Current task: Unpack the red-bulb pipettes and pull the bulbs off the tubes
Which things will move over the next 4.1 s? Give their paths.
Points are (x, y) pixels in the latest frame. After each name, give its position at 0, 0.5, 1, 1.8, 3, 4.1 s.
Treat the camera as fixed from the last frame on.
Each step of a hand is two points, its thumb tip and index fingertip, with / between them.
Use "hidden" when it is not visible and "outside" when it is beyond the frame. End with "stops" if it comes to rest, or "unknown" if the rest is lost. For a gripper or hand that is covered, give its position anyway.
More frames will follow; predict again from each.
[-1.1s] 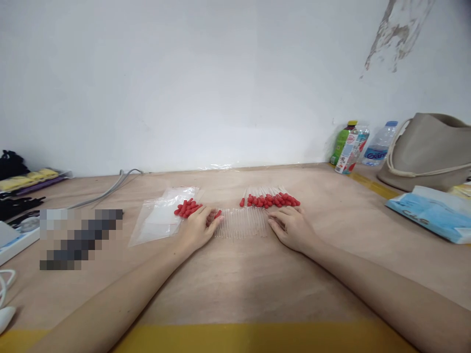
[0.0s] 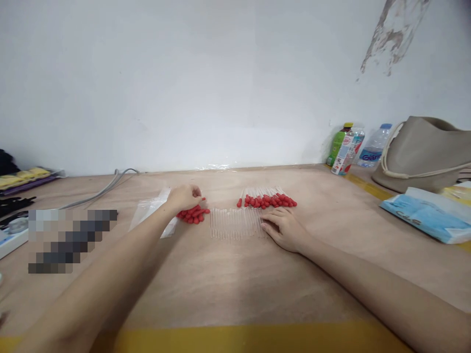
red rubber bulb: (239, 203) (239, 203) (235, 211) (228, 224) (237, 235) (205, 200)
clear glass pipette tube: (242, 193) (242, 193) (245, 203) (249, 222) (246, 235) (271, 214)
left hand: (203, 198)/(199, 197) (226, 195)/(223, 195) (237, 196)/(233, 193) (229, 225)/(227, 226) (239, 237)/(241, 238) (207, 198)/(212, 198)
right hand: (265, 224)/(260, 219) (264, 222)/(260, 213) (265, 223)/(259, 212) (256, 229)/(252, 210) (250, 237)/(247, 237) (275, 215)/(270, 212)

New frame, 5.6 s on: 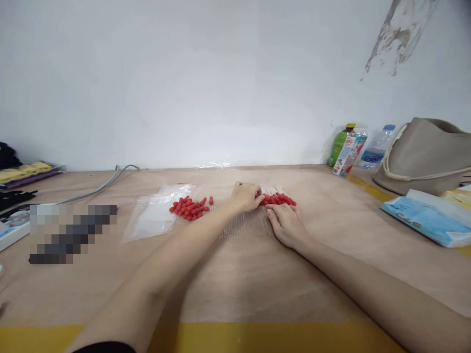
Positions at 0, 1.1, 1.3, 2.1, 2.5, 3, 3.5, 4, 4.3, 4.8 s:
red rubber bulb: (258, 196) (231, 227) (234, 230) (237, 235) (236, 237) (205, 197) (193, 190) hidden hidden hidden
clear glass pipette tube: hidden (245, 227) (244, 230) (245, 235) (246, 238) (272, 207) (269, 219) hidden hidden hidden
left hand: (264, 195)/(260, 196) (232, 232)/(235, 222) (238, 234)/(241, 229) (238, 237)/(242, 238) (237, 239)/(240, 238) (206, 200)/(211, 195) (201, 194)/(197, 190) (210, 188)/(205, 192) (242, 199)/(240, 197) (243, 193)/(242, 190)
right hand: (270, 211)/(264, 209) (250, 229)/(245, 226) (248, 231)/(243, 228) (250, 237)/(247, 239) (256, 238)/(249, 239) (279, 213)/(273, 208) (272, 218)/(267, 218) (269, 217)/(265, 219) (269, 217)/(265, 214) (269, 216)/(266, 213)

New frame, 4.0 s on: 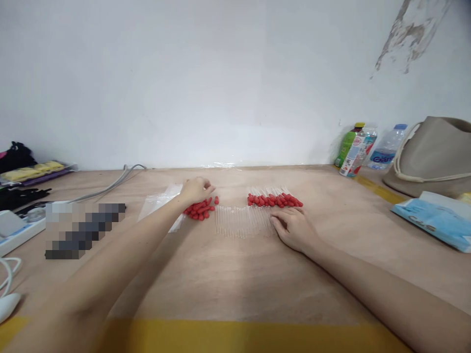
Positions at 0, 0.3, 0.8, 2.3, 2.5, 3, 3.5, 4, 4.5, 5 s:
red rubber bulb: hidden hidden (245, 191) (241, 229) (242, 229) (243, 232) (241, 234) (225, 214) (206, 188) hidden
clear glass pipette tube: hidden hidden hidden (251, 228) (250, 229) (250, 232) (250, 234) (274, 210) (274, 215) hidden
left hand: (216, 187)/(210, 192) (248, 199)/(245, 197) (248, 193)/(248, 190) (244, 231)/(247, 228) (244, 232)/(247, 228) (244, 234)/(247, 234) (242, 236)/(247, 237) (223, 216)/(228, 211) (212, 190)/(208, 187) (216, 192)/(212, 198)
right hand: (275, 218)/(271, 219) (275, 217)/(271, 215) (275, 216)/(272, 214) (252, 233)/(246, 225) (251, 233)/(246, 228) (255, 236)/(249, 235) (259, 238)/(251, 237) (280, 214)/(276, 209) (277, 216)/(272, 213) (269, 220)/(270, 216)

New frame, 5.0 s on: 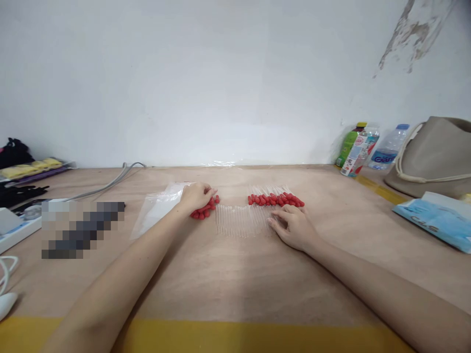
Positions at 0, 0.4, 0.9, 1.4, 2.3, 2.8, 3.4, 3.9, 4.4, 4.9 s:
red rubber bulb: hidden hidden (246, 195) (235, 191) (244, 231) (244, 231) (242, 235) (239, 234) (220, 211) (198, 185)
clear glass pipette tube: hidden hidden hidden (247, 180) (252, 231) (250, 232) (250, 235) (256, 233) (285, 209) (277, 219)
left hand: (217, 190)/(213, 197) (240, 197)/(237, 198) (254, 204)/(249, 198) (233, 196)/(233, 188) (246, 235)/(250, 228) (245, 235)/(249, 234) (244, 236)/(247, 238) (239, 236)/(243, 236) (218, 216)/(225, 208) (198, 188)/(195, 179)
right hand: (270, 219)/(271, 216) (270, 219)/(268, 217) (273, 215)/(269, 210) (277, 211)/(273, 205) (257, 232)/(250, 229) (255, 236)/(247, 236) (257, 238)/(252, 238) (270, 234)/(264, 233) (290, 213)/(285, 210) (278, 218)/(276, 217)

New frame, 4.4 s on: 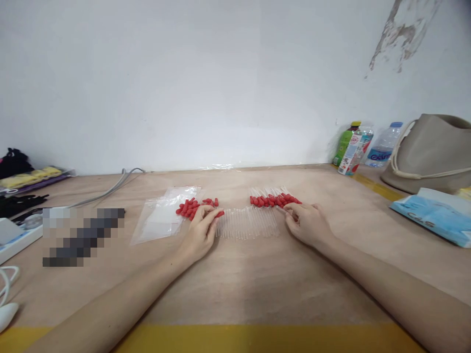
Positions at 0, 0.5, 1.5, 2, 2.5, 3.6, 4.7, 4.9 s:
red rubber bulb: (219, 214) (197, 189) hidden hidden hidden hidden hidden hidden
clear glass pipette tube: (283, 210) (277, 220) hidden hidden hidden hidden hidden hidden
red rubber bulb: hidden hidden hidden (255, 199) (242, 191) (243, 234) (244, 239) (243, 240)
clear glass pipette tube: hidden hidden hidden hidden (251, 183) (253, 234) (252, 239) (252, 239)
left hand: (217, 219)/(225, 211) (197, 192)/(194, 184) (250, 202)/(249, 194) (256, 199)/(258, 200) (240, 195)/(243, 192) (245, 239)/(248, 233) (246, 242)/(247, 240) (244, 242)/(246, 240)
right hand: (289, 214)/(284, 210) (277, 219)/(276, 218) (277, 216)/(276, 208) (277, 215)/(275, 209) (279, 213)/(277, 200) (257, 235)/(252, 233) (256, 239)/(257, 243) (259, 238)/(258, 241)

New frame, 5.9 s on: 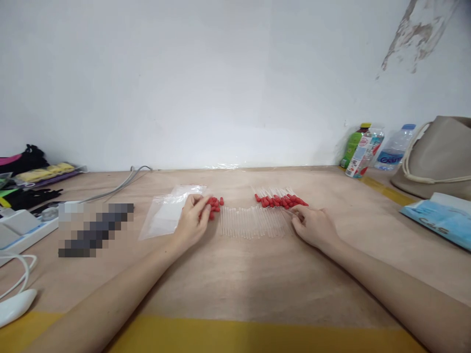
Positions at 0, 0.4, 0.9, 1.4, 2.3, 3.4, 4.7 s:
red rubber bulb: (210, 201) (191, 190) (191, 195) hidden hidden hidden hidden
red rubber bulb: hidden (258, 198) (258, 198) (258, 198) (243, 193) (248, 233) (249, 244)
clear glass pipette tube: hidden hidden hidden hidden (254, 183) (257, 233) (258, 244)
left hand: (209, 206)/(215, 196) (193, 194)/(188, 190) (196, 192)/(194, 196) (250, 198)/(246, 197) (243, 197)/(243, 193) (249, 237)/(253, 233) (250, 245)/(251, 249)
right hand: (297, 216)/(291, 213) (289, 216)/(283, 216) (286, 216)/(281, 213) (286, 214)/(282, 209) (286, 212)/(284, 201) (261, 236)/(255, 232) (267, 245)/(260, 245)

